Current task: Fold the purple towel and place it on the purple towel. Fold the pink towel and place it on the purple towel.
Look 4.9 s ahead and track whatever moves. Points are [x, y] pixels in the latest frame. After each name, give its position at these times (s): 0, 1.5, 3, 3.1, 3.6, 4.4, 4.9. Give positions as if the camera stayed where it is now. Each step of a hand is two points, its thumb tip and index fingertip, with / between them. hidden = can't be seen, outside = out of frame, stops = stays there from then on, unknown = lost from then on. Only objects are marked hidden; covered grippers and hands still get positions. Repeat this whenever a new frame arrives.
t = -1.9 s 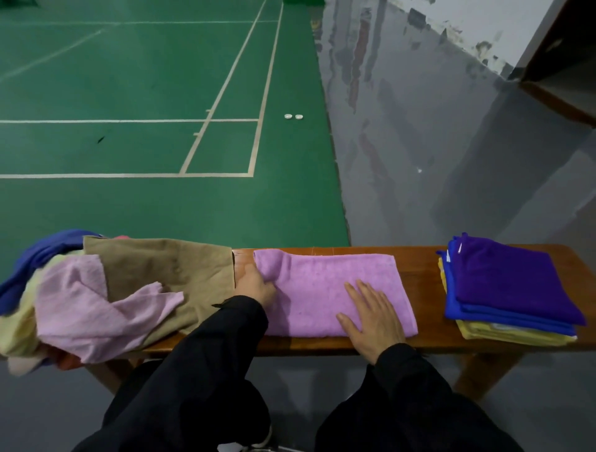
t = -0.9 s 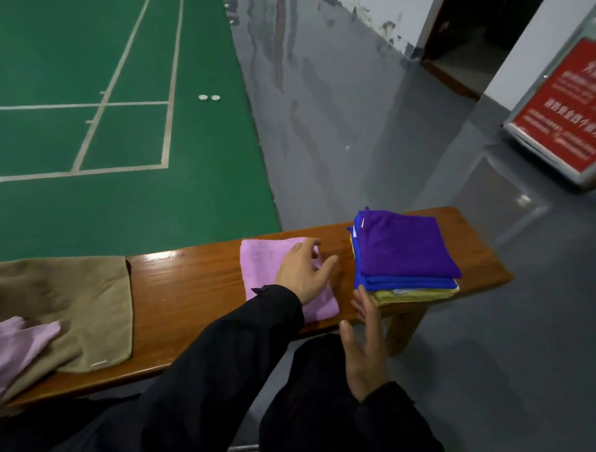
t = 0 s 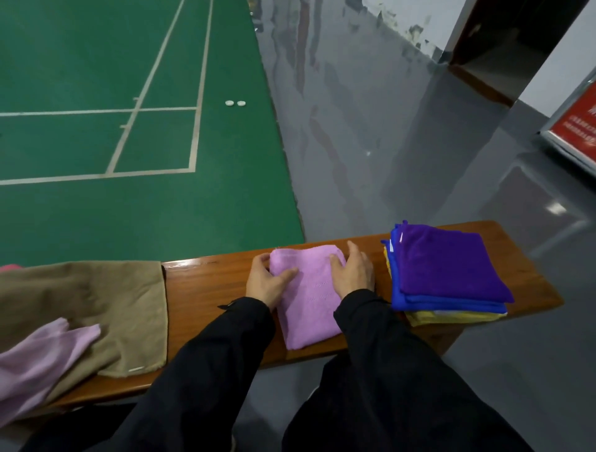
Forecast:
light purple towel: [310, 294] [467, 247] [455, 268] stops
pink towel: [37, 359] [37, 359] [37, 359] [37, 359] [52, 349] [194, 313] [245, 292]
left hand: [299, 270]/[273, 257] [460, 250]/[434, 193] [249, 277]/[256, 282] [187, 304]/[189, 301] [20, 331]/outside [117, 297]/[148, 286] [213, 289]/[211, 290]
right hand: [334, 255]/[346, 245] [526, 229]/[549, 200] [252, 283]/[250, 283] [208, 307]/[206, 305] [189, 339]/[186, 337] [141, 308]/[168, 218] [212, 306]/[215, 282]

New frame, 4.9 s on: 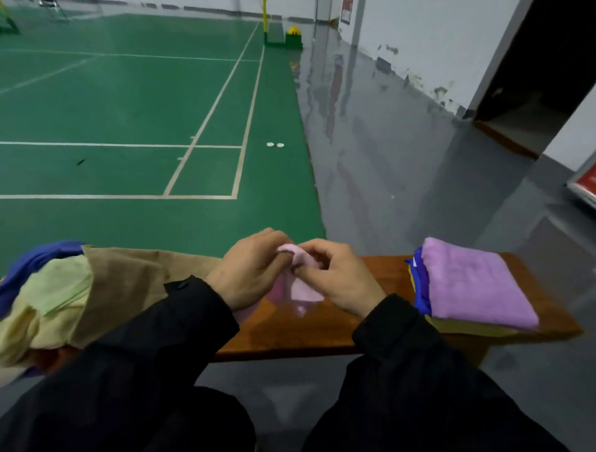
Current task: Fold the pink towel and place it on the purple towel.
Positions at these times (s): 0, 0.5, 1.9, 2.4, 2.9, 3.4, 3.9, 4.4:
pink towel: [292, 282] [285, 289] [299, 311] [294, 295] [290, 286] [288, 288] [291, 289] [298, 316]
left hand: [293, 251]/[286, 257] [283, 277]/[273, 271] [262, 363]/[261, 351] [255, 298]/[256, 305] [245, 269]/[246, 278] [248, 276]/[237, 263] [298, 305]/[288, 280] [265, 315]/[245, 307]
right hand: [289, 265]/[289, 253] [331, 236]/[317, 236] [357, 348]/[352, 345] [337, 271]/[335, 272] [327, 255]/[325, 259] [323, 255]/[326, 249] [301, 293]/[302, 271] [322, 305]/[324, 285]

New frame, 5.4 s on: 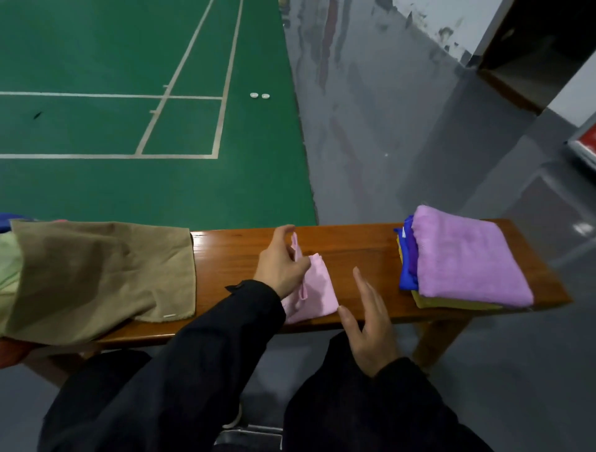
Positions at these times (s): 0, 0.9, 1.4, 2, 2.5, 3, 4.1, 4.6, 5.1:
pink towel: [311, 289] [311, 290] [305, 290] [305, 290] [300, 287] [301, 288] [300, 285] [306, 292] [352, 265]
left hand: [307, 256]/[292, 226] [291, 263]/[289, 256] [283, 265]/[282, 265] [283, 269]/[281, 267] [280, 271]/[266, 247] [290, 281]/[269, 257] [300, 292]/[276, 259] [300, 288]/[267, 255] [364, 249]/[355, 202]
right hand: [344, 303]/[355, 270] [329, 275]/[336, 275] [322, 273]/[332, 273] [325, 275]/[329, 271] [322, 271]/[327, 254] [316, 266]/[322, 261] [329, 264]/[329, 259] [323, 279]/[322, 259] [358, 253]/[355, 239]

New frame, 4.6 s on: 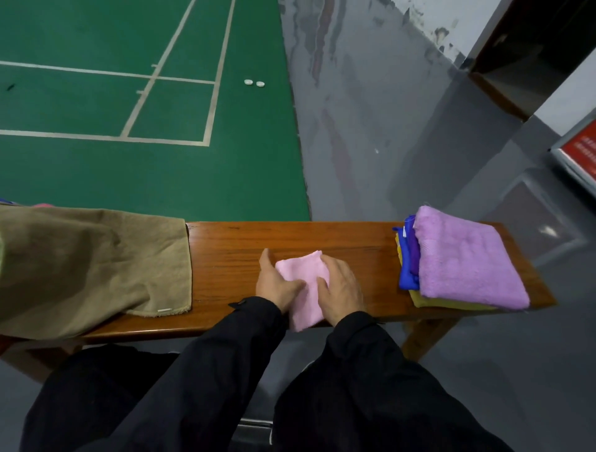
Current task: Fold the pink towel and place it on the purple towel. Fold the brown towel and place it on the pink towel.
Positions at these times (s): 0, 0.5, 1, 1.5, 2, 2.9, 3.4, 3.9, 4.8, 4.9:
pink towel: [305, 289] [350, 263] [459, 259] [476, 260] stops
brown towel: [93, 267] [93, 267] [93, 267] [93, 267] [98, 264] [239, 279] [278, 177] [266, 280] [268, 258] [268, 257]
left hand: [300, 285]/[266, 250] [379, 251]/[368, 201] [464, 222]/[429, 191] [410, 222]/[415, 231] [162, 293]/[158, 280] [246, 222]/[255, 222] [184, 164]/[191, 157] [225, 321]/[218, 323] [223, 240]/[216, 219] [243, 250]/[238, 228]
right hand: [322, 276]/[322, 255] [366, 253]/[362, 238] [497, 248]/[519, 230] [417, 232]/[407, 231] [187, 279]/[183, 279] [277, 214]/[262, 174] [361, 162]/[357, 157] [329, 310]/[328, 315] [313, 234]/[314, 210] [294, 242]/[292, 219]

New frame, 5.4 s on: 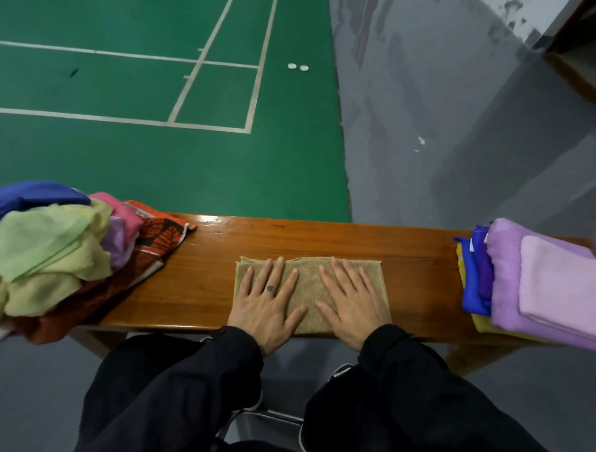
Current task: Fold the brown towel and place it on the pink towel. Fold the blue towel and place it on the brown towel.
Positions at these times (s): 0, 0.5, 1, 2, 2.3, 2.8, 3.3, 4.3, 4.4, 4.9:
brown towel: [309, 293] [313, 301] [334, 304] [345, 295] [386, 292] [420, 281] [441, 293] [432, 295] stops
blue towel: [39, 195] [39, 195] [39, 195] [39, 195] [39, 195] [39, 195] [39, 195] [39, 195] [43, 192] outside
left hand: [304, 303]/[293, 269] [251, 283]/[241, 284] [305, 269]/[293, 224] [340, 298]/[327, 280] [386, 287]/[384, 275] [404, 273]/[373, 242] [414, 288]/[393, 258] [32, 238]/[3, 227] outside outside
right hand: [319, 298]/[324, 264] [367, 289]/[378, 260] [398, 274]/[405, 253] [359, 300]/[362, 275] [406, 288]/[425, 271] [484, 332]/[498, 312] [453, 329]/[445, 314] [238, 299]/[234, 308] [241, 300]/[237, 309] [245, 289]/[238, 292]

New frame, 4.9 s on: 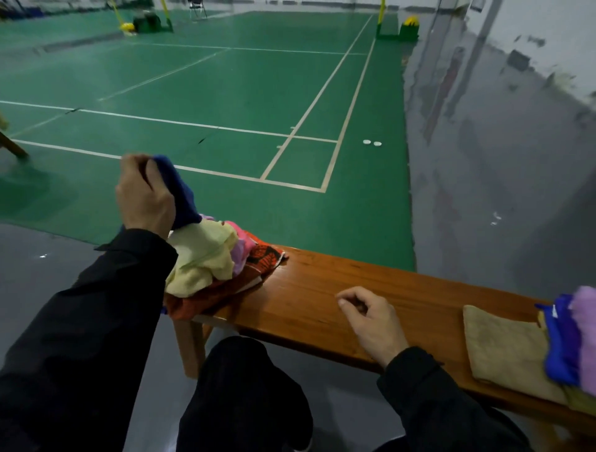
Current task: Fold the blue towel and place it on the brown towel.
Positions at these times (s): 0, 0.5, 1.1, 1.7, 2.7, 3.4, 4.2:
blue towel: [177, 194] [329, 297] [386, 292] [382, 289] [370, 320] [377, 324] [379, 319]
left hand: [150, 164]/[153, 166] [351, 216]/[355, 217] [439, 331]/[403, 268] [376, 257]/[383, 250] [314, 363]/[320, 351] [322, 341]/[323, 353] [319, 273]/[325, 274]
right hand: [339, 300]/[335, 301] [366, 260]/[369, 234] [414, 257]/[410, 232] [439, 265]/[428, 249] [434, 395]/[431, 384] [440, 381]/[457, 378] [444, 282]/[439, 283]

